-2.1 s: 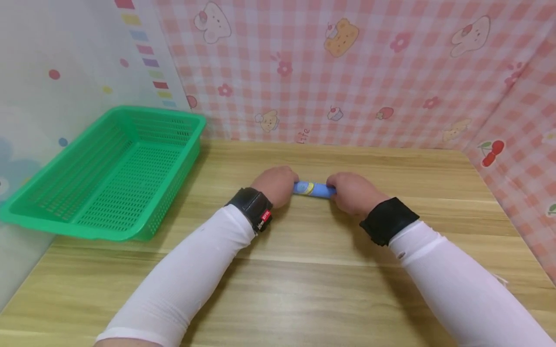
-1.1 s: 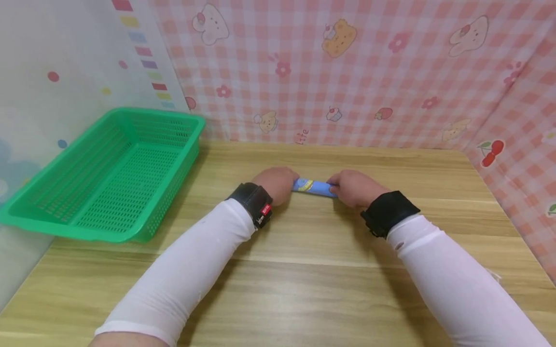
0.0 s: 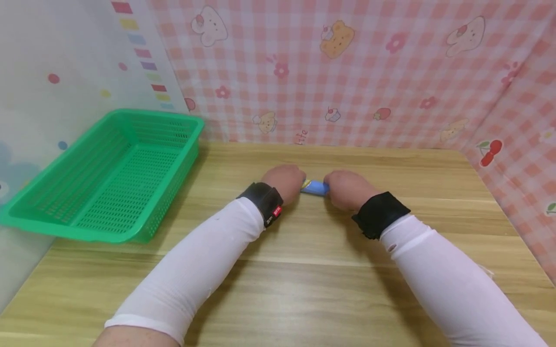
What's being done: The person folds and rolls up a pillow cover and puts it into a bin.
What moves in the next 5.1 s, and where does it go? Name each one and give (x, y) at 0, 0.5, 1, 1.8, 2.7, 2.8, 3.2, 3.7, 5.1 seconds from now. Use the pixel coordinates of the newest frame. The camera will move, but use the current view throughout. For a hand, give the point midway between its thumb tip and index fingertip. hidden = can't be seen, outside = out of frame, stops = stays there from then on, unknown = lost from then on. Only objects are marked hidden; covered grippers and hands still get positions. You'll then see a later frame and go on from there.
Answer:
blue patterned pillow cover: (308, 186) (306, 188) (302, 187) (297, 188) (278, 175) (274, 174) (251, 165) (214, 147) (130, 157)
left hand: (295, 185) (296, 184) (297, 187) (294, 190) (280, 179) (277, 177) (257, 170) (224, 153) (149, 164)
right hand: (325, 192) (321, 192) (318, 192) (316, 189) (342, 174) (343, 173) (344, 174) stops

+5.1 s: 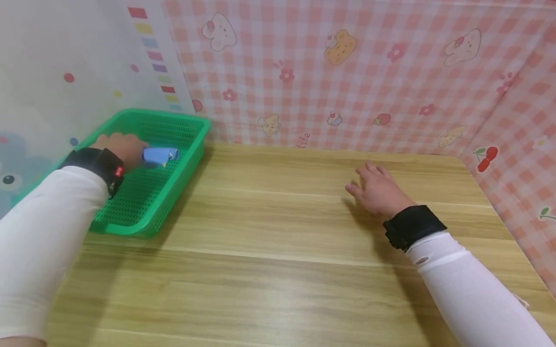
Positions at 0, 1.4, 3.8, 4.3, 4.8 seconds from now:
blue patterned pillow cover: (138, 155) (141, 173) hidden hidden (138, 180)
left hand: (156, 162) (159, 176) unknown

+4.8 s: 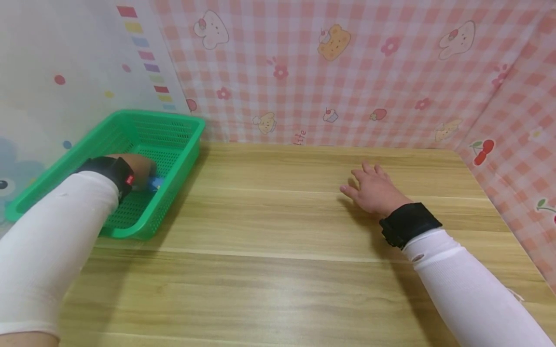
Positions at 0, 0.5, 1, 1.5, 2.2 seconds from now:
blue patterned pillow cover: (134, 181) (135, 182) (133, 186) (133, 193) (133, 193)
left hand: (153, 182) (154, 185) (157, 181) (158, 178) (157, 168)

